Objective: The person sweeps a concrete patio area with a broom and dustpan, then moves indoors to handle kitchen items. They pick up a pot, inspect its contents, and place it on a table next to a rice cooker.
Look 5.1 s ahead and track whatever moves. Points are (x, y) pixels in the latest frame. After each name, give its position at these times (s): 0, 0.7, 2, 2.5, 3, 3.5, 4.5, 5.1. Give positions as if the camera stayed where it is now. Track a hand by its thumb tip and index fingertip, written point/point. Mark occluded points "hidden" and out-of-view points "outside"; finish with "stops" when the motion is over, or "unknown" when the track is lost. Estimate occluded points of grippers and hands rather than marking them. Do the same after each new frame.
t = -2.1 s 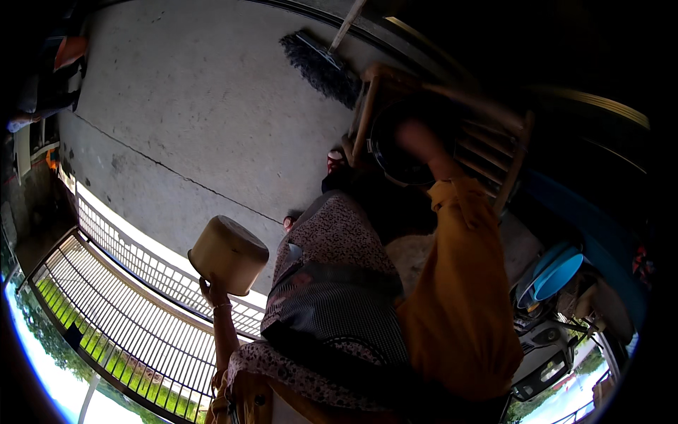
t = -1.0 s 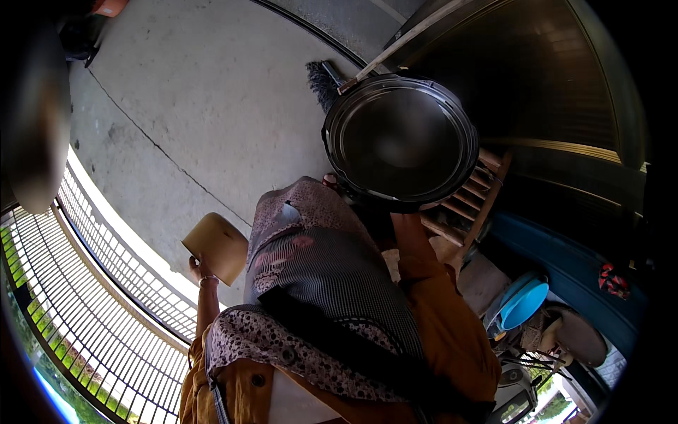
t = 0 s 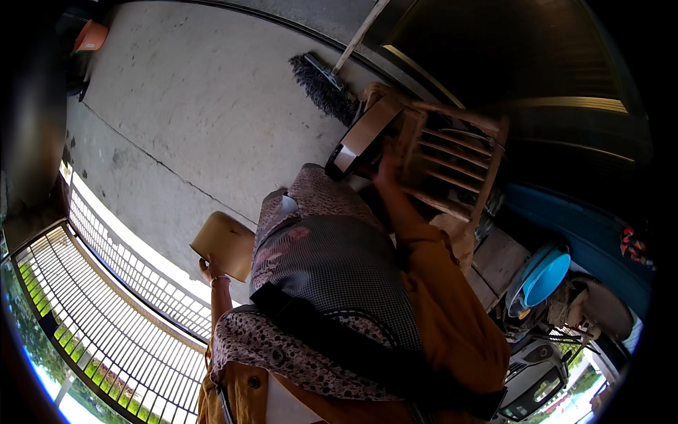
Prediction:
gold inner pot with black interior: (225, 246) (221, 240) (233, 200) (231, 202) (238, 187) (251, 176) (248, 191) (249, 189)
round pressure cooker lid: (366, 138) (398, 152) (397, 156) (404, 150) (404, 155) (404, 155) (408, 150) (406, 159)
left hand: (208, 252)/(205, 253) (207, 247)/(205, 251) (214, 207)/(209, 207) (213, 209)/(208, 208) (213, 202)/(214, 200) (218, 200)/(219, 193) (217, 210)/(218, 205) (216, 207)/(217, 200)
right hand: (386, 141)/(376, 138) (413, 156)/(405, 156) (426, 161)/(414, 160) (437, 145)/(435, 146) (433, 164)/(438, 165) (437, 165)/(442, 165) (438, 160)/(440, 152) (437, 148)/(432, 135)

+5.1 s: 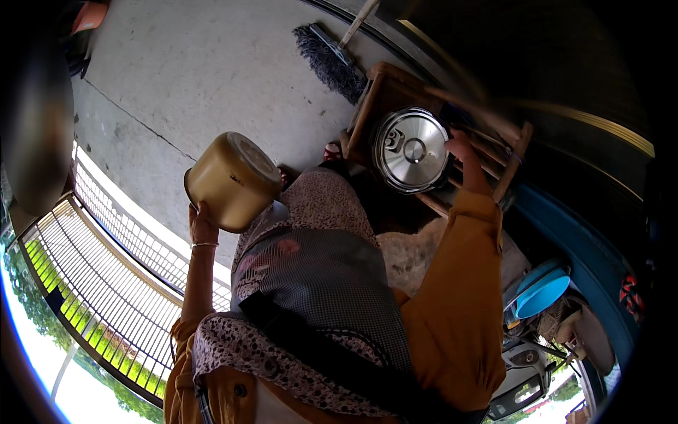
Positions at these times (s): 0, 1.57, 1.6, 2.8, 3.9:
gold inner pot with black interior: (234, 181) (230, 147) (229, 144) (143, 139) outside
left hand: (200, 202)/(202, 193) (197, 166)/(196, 161) (196, 163)/(195, 159) (99, 209)/(98, 206) (111, 57)/(114, 58)
right hand: (447, 144)/(444, 128) (352, 156)/(353, 165) (348, 153)/(351, 161) (173, 147)/(180, 160) outside

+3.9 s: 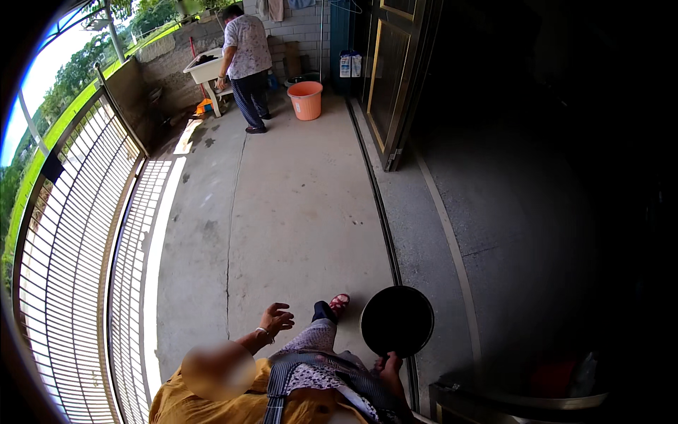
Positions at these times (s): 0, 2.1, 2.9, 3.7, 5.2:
gold inner pot with black interior: (397, 321) (507, 339) (567, 320) (589, 306) (613, 269)
left hand: (290, 314)/(288, 307) (542, 220)/(543, 220) (547, 233)/(545, 233) (581, 239)/(581, 239) (601, 228)/(599, 228)
right hand: (388, 352)/(385, 356) (496, 330)/(495, 331) (562, 320)/(563, 320) (587, 305)/(586, 305) (612, 271)/(612, 271)

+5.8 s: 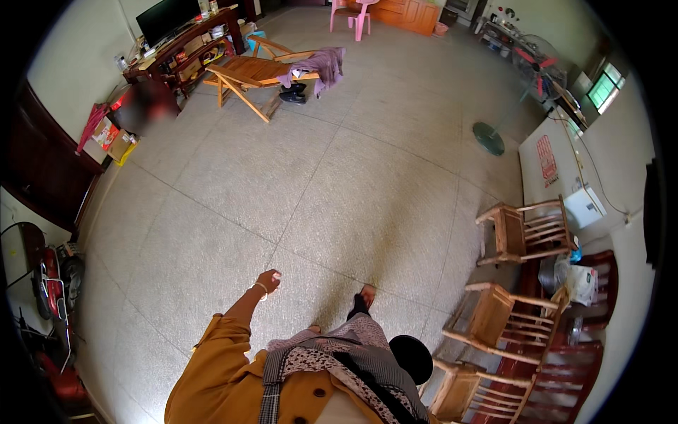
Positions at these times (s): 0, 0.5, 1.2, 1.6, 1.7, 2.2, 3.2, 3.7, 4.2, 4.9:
gold inner pot with black interior: (410, 359) (448, 234) (430, 159) (431, 121) (433, 106) (426, 69) (426, 38) (427, 33) (425, 26) outside
left hand: (278, 283)/(279, 278) (304, 245)/(303, 242) (321, 121)/(321, 120) (339, 99)/(338, 100) (342, 90)/(341, 91) (360, 49)/(360, 50) (373, 34)/(372, 36) (381, 17)/(380, 18) (394, 10)/(393, 11) outside
right hand: (401, 362)/(399, 365) (443, 253)/(441, 255) (431, 176)/(428, 174) (431, 135)/(430, 134) (433, 119)/(431, 118) (430, 78)/(427, 78) (427, 44)/(425, 44) (424, 36)/(422, 35) (426, 29)/(426, 29) outside

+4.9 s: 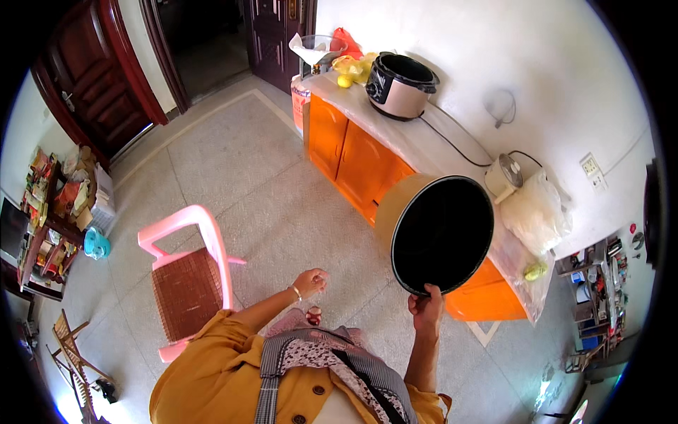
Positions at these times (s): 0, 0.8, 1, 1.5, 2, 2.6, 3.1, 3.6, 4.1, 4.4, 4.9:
gold inner pot with black interior: (435, 234) (442, 59) (428, 51) (413, 57) (407, 63) stops
left hand: (323, 281)/(327, 276) (343, 201)/(342, 197) (341, 185)/(340, 182) (342, 145)/(343, 144) (346, 151)/(349, 151) (347, 161)/(349, 163) (372, 175)/(374, 177) (404, 260)/(405, 265) (397, 347)/(395, 351) (409, 379)/(405, 382) (466, 390)/(466, 394)
right hand: (428, 284)/(424, 286) (453, 90)/(450, 95) (443, 76)/(438, 81) (431, 76)/(427, 82) (425, 79)/(423, 86) (417, 102)/(409, 111) (428, 171)/(414, 171) (430, 311)/(420, 300) (360, 381)/(364, 368) (395, 415)/(396, 403) outside/(450, 423)

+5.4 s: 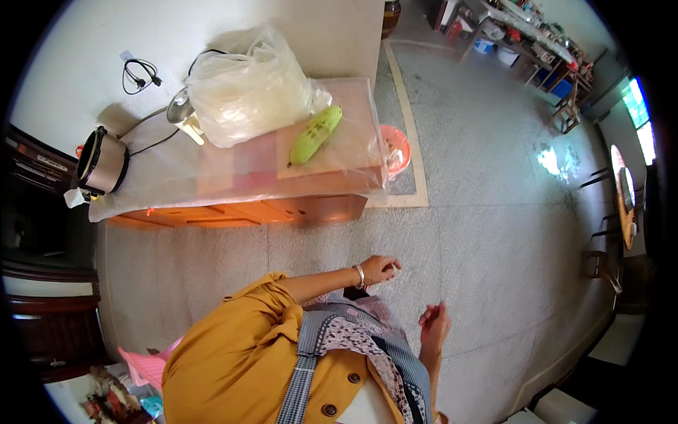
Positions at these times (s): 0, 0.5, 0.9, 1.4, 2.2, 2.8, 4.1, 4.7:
left hand: (392, 274)/(396, 271) (359, 259)/(361, 254) (420, 250)/(422, 247) (499, 248)/(499, 248) (516, 233)/(515, 230) (486, 145)/(485, 145) (421, 21)/(417, 19) outside
right hand: (444, 305)/(429, 311) (451, 258)/(439, 269) (505, 246)/(496, 252) (526, 301)/(521, 301) (555, 238)/(552, 241) (535, 145)/(533, 148) (456, 33)/(454, 32) outside

